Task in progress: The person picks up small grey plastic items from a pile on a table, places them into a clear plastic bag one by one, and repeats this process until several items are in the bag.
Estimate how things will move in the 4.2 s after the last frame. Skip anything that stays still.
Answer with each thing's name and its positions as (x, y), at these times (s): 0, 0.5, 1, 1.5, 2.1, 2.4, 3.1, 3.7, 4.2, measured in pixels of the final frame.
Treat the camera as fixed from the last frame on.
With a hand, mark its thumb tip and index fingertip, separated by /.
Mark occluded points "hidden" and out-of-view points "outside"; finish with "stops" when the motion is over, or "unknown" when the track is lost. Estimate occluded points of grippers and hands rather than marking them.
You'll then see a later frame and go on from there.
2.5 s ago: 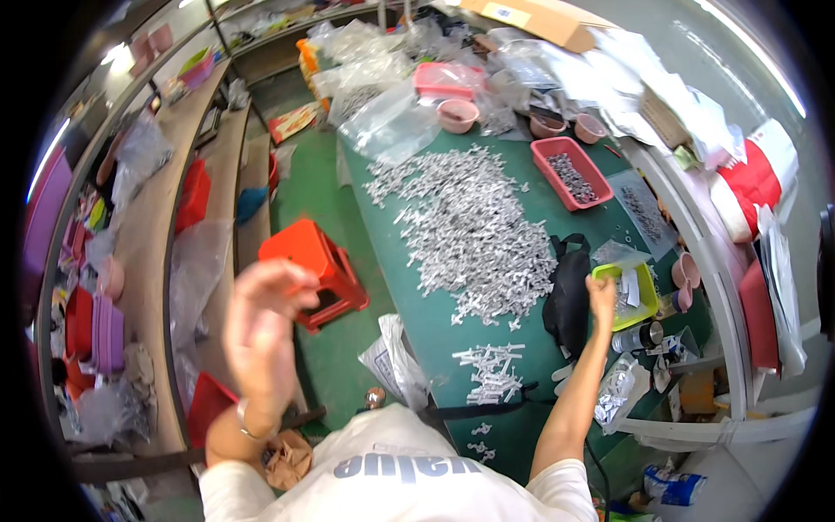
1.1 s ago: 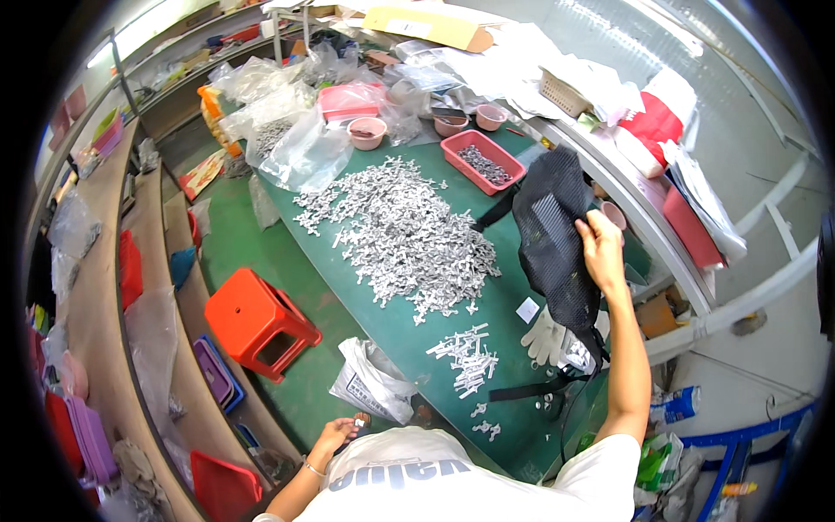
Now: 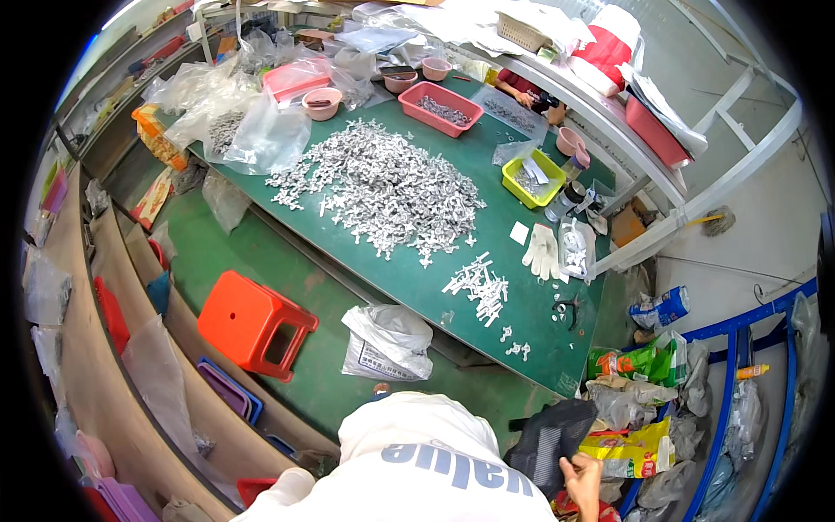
black waist bag: (548, 444) (547, 443) (543, 458) (542, 474) (544, 495) (542, 500) (564, 470) (537, 419) (465, 408)
left hand: (313, 447)/(319, 448) (316, 448)/(322, 450) (314, 432)/(319, 435) (311, 432)/(315, 437) (309, 444)/(313, 450) (310, 450)/(313, 456) (360, 413)/(356, 428) (459, 420)/(463, 390) (460, 415)/(454, 401)
right hand: (565, 462)/(579, 472) (554, 465)/(555, 460) (583, 429)/(563, 429) (590, 428)/(575, 426) (594, 448)/(581, 450) (587, 478)/(585, 457) (554, 482)/(549, 480) (532, 421)/(523, 419) (485, 414)/(485, 409)

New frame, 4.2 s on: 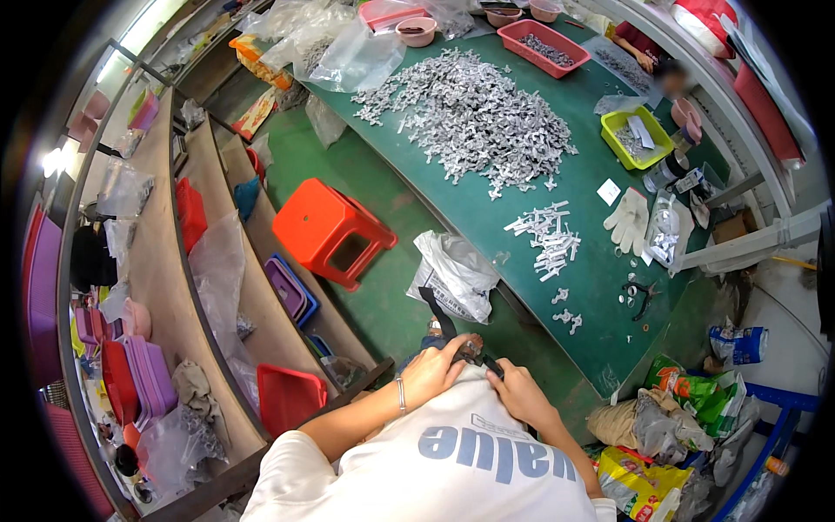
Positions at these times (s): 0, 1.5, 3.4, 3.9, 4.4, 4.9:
black waist bag: (478, 359) (459, 370) (463, 375) (461, 368) (465, 392) (403, 410)
left hand: (462, 363)/(463, 345) (441, 369)/(436, 363) (462, 391)/(451, 353) (449, 391)/(450, 339) (427, 395)/(423, 361) (379, 436)/(372, 418)
right hand: (492, 373)/(498, 369) (468, 386)/(478, 378) (473, 387)/(479, 371) (482, 376)/(475, 361) (498, 402)/(500, 383) (447, 385)/(435, 379)

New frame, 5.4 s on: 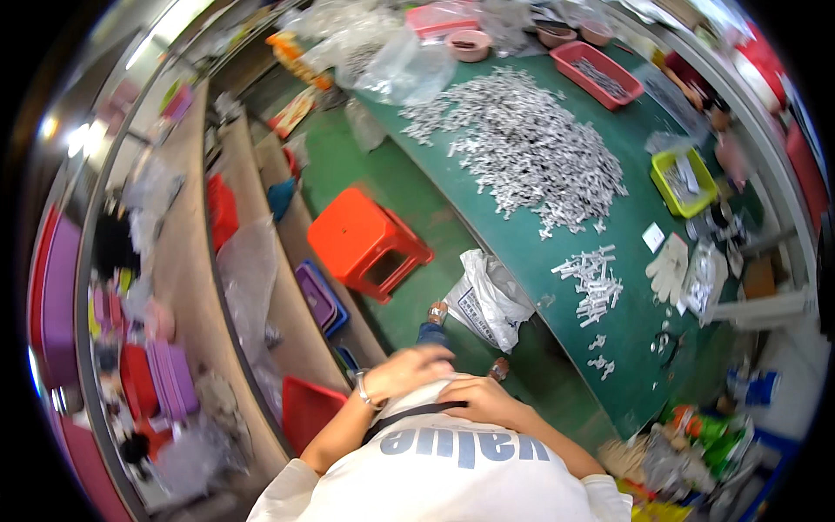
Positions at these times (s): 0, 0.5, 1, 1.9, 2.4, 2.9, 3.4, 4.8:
black waist bag: (417, 412) (470, 425) (490, 415) (504, 397) (517, 401) (485, 405) (490, 398) hidden
left hand: (441, 372)/(441, 353) (417, 354)/(435, 346) (440, 356)/(452, 344) (442, 337)/(450, 330) (487, 347)/(473, 341) (458, 373)/(477, 365) (468, 390)/(491, 381) outside
right hand: (454, 409)/(448, 397) (460, 455)/(438, 446) (493, 433)/(474, 424) (494, 418)/(504, 412) (483, 437)/(518, 431) (443, 452)/(458, 450) (502, 404)/(487, 408) (423, 224)/(423, 231)

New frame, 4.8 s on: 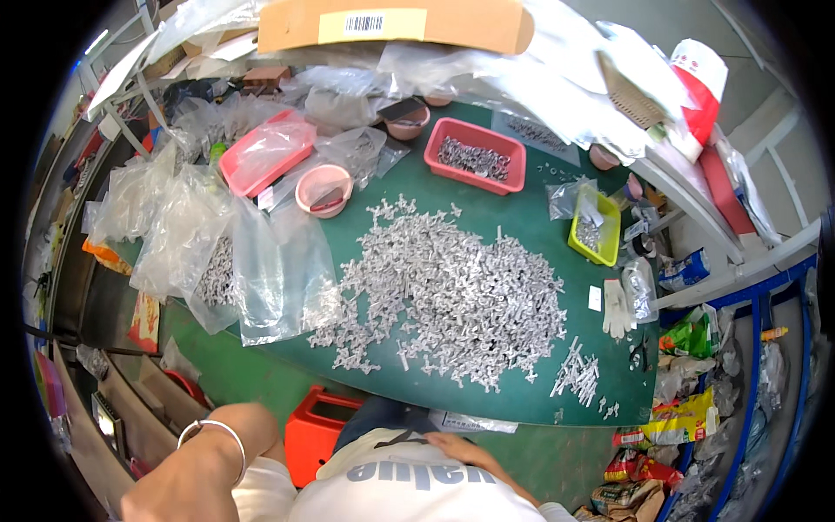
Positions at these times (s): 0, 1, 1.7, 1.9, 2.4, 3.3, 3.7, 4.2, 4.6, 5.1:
large clear plastic bag: (284, 274) (284, 274) (306, 274) (276, 253) (304, 282) stops
right hand: (429, 439)/(425, 438) (330, 251)/(330, 240) (295, 205)/(293, 202) (273, 179)/(268, 173) (532, 101)/(553, 80) (604, 58)/(597, 56) (601, 49)/(597, 48) (607, 33)/(603, 29) (602, 46)/(600, 43) (576, 120)/(578, 112)

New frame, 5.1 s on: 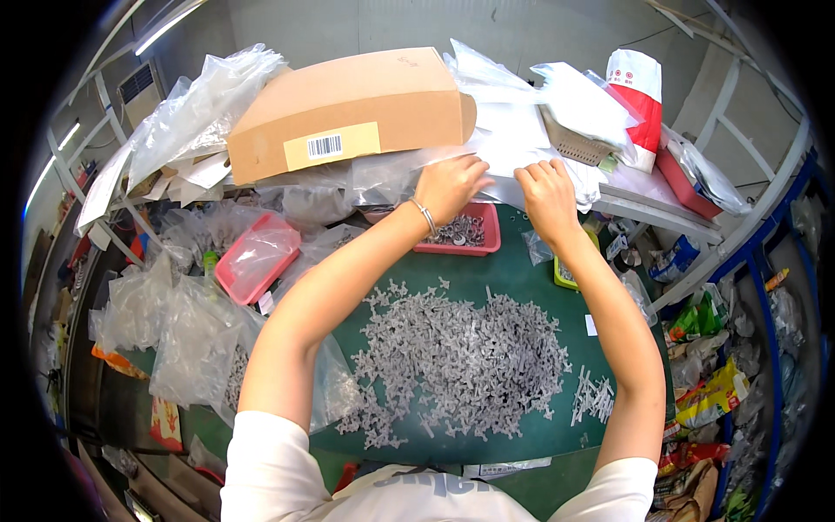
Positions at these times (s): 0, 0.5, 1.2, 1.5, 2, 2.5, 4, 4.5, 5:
small clear plastic bag: hidden hidden hidden (506, 119) (508, 111) (544, 122) (550, 469) (521, 474) (560, 481)
left hand: (485, 181)/(485, 170) (457, 179)/(455, 177) (464, 193)/(471, 176) (477, 221)/(489, 205) (481, 117)/(492, 94) (479, 128)/(488, 110) (527, 468)/(520, 467) (523, 498)/(516, 492) (562, 509)/(563, 501)
right hand: (524, 188)/(525, 181) (536, 200)/(538, 194) (541, 153)/(546, 150) (512, 138)/(519, 128) (523, 136)/(522, 135) (587, 118)/(584, 114) (596, 456)/(601, 454) (534, 492)/(531, 491) (580, 502)/(577, 505)

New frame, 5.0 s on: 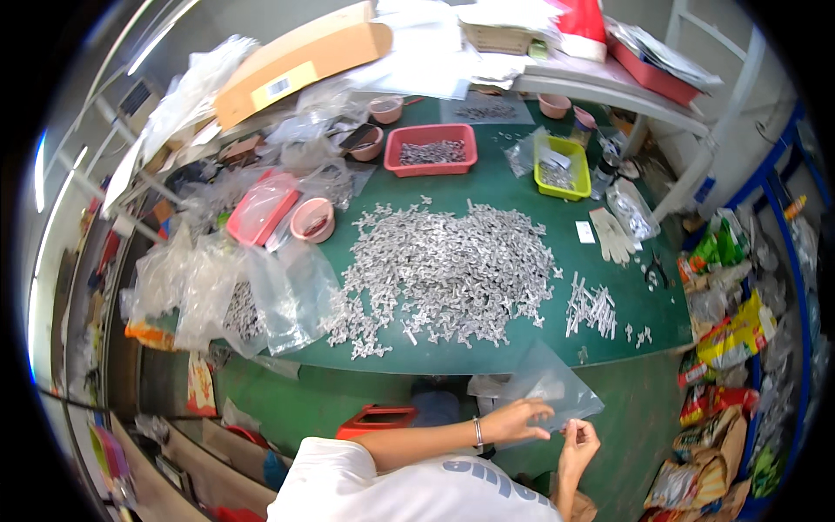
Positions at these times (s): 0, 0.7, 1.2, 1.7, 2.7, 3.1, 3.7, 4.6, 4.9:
small clear plastic bag: (545, 391) (526, 347) (512, 338) (536, 333) (528, 344) (538, 348) (491, 305) (501, 211) (513, 227)
left hand: (546, 427)/(550, 418) (493, 359)/(498, 345) (498, 344)/(503, 333) (489, 342)/(492, 329) (494, 350)/(503, 335) (514, 370)/(522, 352) (466, 328)/(478, 312) (456, 253)/(481, 231) (470, 253)/(493, 238)
right hand: (572, 422)/(568, 426) (547, 373)/(547, 369) (531, 349)/(544, 335) (578, 342)/(575, 335) (554, 371)/(566, 347) (521, 376)/(532, 351) (501, 369)/(510, 338) (569, 324)/(614, 319) (564, 314)/(601, 304)

